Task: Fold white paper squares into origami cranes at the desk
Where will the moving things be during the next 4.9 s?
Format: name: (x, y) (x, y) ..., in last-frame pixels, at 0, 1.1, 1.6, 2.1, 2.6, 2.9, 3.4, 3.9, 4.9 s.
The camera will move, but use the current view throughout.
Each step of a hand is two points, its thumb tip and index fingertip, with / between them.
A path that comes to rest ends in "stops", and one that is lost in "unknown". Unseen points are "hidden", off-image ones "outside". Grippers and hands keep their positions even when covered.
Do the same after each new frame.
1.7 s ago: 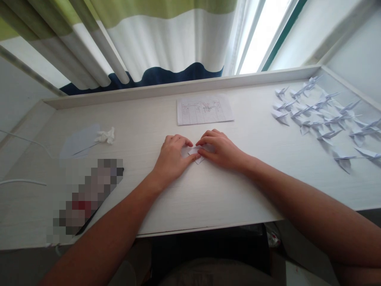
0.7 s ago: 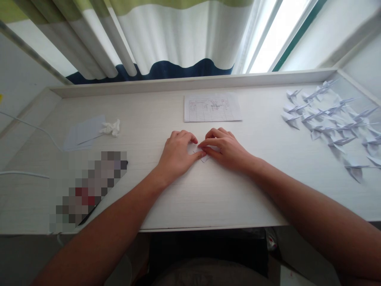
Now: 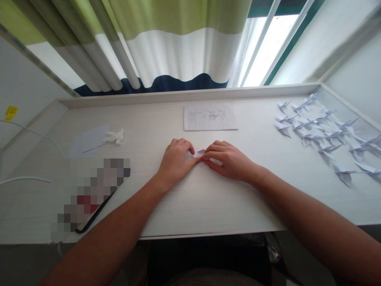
left hand: (201, 158)/(193, 157) (195, 157)/(199, 151) (195, 158)/(198, 152) (198, 156)/(196, 155) (198, 154)/(197, 157) (201, 151)/(202, 149) (199, 150)/(206, 144) (196, 150)/(204, 140) (200, 151)/(204, 146)
right hand: (205, 161)/(201, 163) (204, 159)/(203, 162) (205, 159)/(205, 163) (206, 152)/(207, 155) (207, 155)/(201, 149) (206, 150)/(204, 153) (207, 150)/(203, 151) stops

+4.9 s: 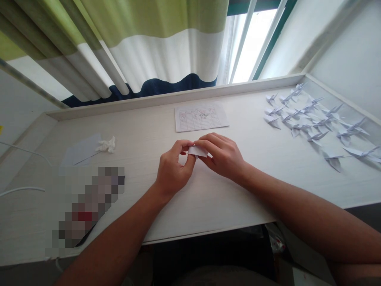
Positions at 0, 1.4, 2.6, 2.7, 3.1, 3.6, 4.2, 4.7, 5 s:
left hand: (192, 152)/(194, 146) (191, 136)/(199, 142) (191, 152)/(193, 145) (191, 151)/(192, 149) (194, 155)/(197, 152) (192, 152)/(196, 144) (192, 152)/(197, 148) (197, 150)/(197, 149) (200, 153)/(199, 145)
right hand: (196, 149)/(194, 150) (199, 143)/(205, 149) (199, 146)/(197, 142) (200, 148)/(194, 149) (201, 161)/(196, 161) (199, 158)/(196, 157) (200, 158)/(203, 158) (200, 153)/(207, 153) (202, 150)/(202, 150)

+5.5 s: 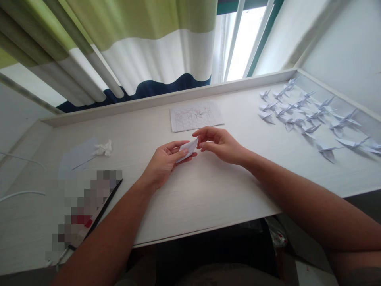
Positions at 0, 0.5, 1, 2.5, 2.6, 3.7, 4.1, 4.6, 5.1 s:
partly folded white origami paper: (189, 149) (190, 153) (190, 154) (191, 158) (191, 158) (188, 156) (189, 152) (191, 151) (192, 153)
left hand: (192, 150)/(191, 142) (195, 148)/(194, 146) (197, 152)/(195, 147) (199, 154)/(198, 149) (199, 155)/(198, 150) (195, 147)/(195, 147) (195, 148)/(196, 143) (200, 154)/(195, 144) (201, 155)/(192, 148)
right hand: (198, 145)/(192, 139) (194, 146)/(195, 147) (197, 145)/(194, 147) (194, 146)/(195, 152) (194, 146)/(196, 152) (192, 156)/(187, 147) (189, 157)/(191, 151) (191, 149)/(192, 147) (192, 147)/(194, 148)

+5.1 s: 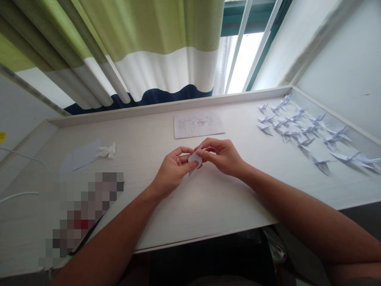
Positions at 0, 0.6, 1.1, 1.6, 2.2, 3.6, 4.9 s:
partly folded white origami paper: (195, 159) (194, 159) (195, 160) (197, 156) (197, 160) (198, 163) (197, 169)
left hand: (204, 161)/(195, 154) (203, 161)/(196, 154) (203, 162)/(195, 153) (205, 159)/(201, 162) (204, 162)/(202, 163) (198, 155)/(200, 157) (199, 157)/(195, 156)
right hand: (196, 153)/(197, 154) (200, 149)/(198, 150) (201, 142)/(199, 151) (196, 149)/(203, 159) (197, 149)/(203, 158) (197, 150)/(199, 156) (196, 158)/(196, 160)

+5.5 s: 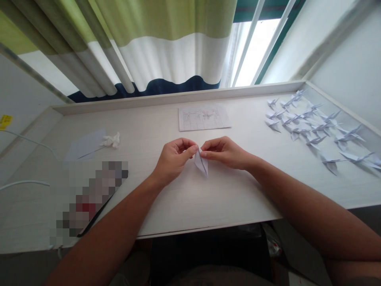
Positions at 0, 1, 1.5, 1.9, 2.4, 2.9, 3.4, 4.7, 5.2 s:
partly folded white origami paper: (201, 161) (200, 152) (201, 144) (204, 150) (205, 147) (204, 147) (204, 148) (207, 144) (204, 138)
left hand: (201, 147)/(197, 149) (195, 139)/(191, 147) (193, 139)/(191, 147) (204, 146)/(201, 148) (207, 148)/(204, 156) (211, 153)/(206, 160) (210, 150)/(207, 159) (209, 149)/(204, 164) (204, 145)/(203, 153)
right hand: (200, 160)/(199, 157) (197, 152)/(196, 149) (204, 138)/(203, 140) (204, 142)/(203, 146) (203, 138)/(202, 140) (201, 144)/(203, 152) (202, 141)/(206, 155) (208, 134)/(212, 146) (212, 130)/(207, 135)

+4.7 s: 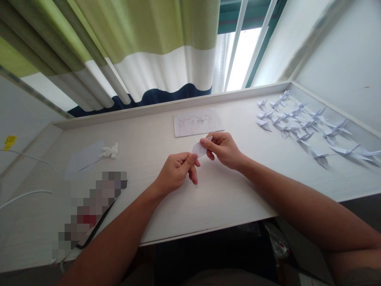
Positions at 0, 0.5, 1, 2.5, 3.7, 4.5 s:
partly folded white origami paper: (200, 149) (196, 143) (188, 146) (187, 151) (188, 153) (191, 155)
left hand: (202, 153)/(199, 168) (196, 150)/(198, 157) (188, 144)/(189, 150) (193, 153)/(181, 152) (189, 150)/(179, 145) (196, 154)/(187, 148)
right hand: (199, 139)/(205, 150) (203, 135)/(200, 140) (191, 158)/(193, 151) (192, 155)/(193, 155) (193, 165)/(193, 155) (192, 155)/(190, 152)

